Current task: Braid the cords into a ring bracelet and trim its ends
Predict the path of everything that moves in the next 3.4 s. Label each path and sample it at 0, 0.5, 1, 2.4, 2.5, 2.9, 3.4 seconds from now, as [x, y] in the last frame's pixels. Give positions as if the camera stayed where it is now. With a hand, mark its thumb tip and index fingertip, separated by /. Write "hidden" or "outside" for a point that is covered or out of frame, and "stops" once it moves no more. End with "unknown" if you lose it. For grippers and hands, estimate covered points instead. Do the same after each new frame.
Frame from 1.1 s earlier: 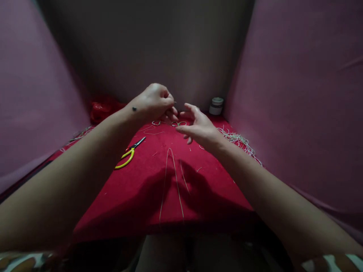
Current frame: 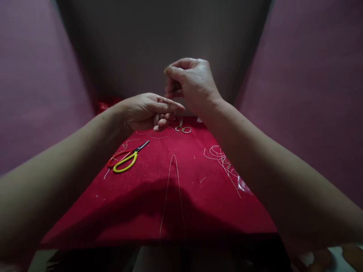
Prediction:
thin tan cord: [169, 97] [103, 87] hidden [111, 150] stops
white cord: hidden hidden hidden [211, 157] [211, 157] [215, 148] [191, 145]
left hand: [173, 110]/[176, 110] [104, 89]/[107, 91] unknown
right hand: [173, 75]/[172, 76] [186, 138]/[183, 136] [189, 156]/[185, 154] [178, 158]/[176, 158] [185, 155]/[183, 154] [210, 154]/[206, 155] [190, 147]/[188, 148]

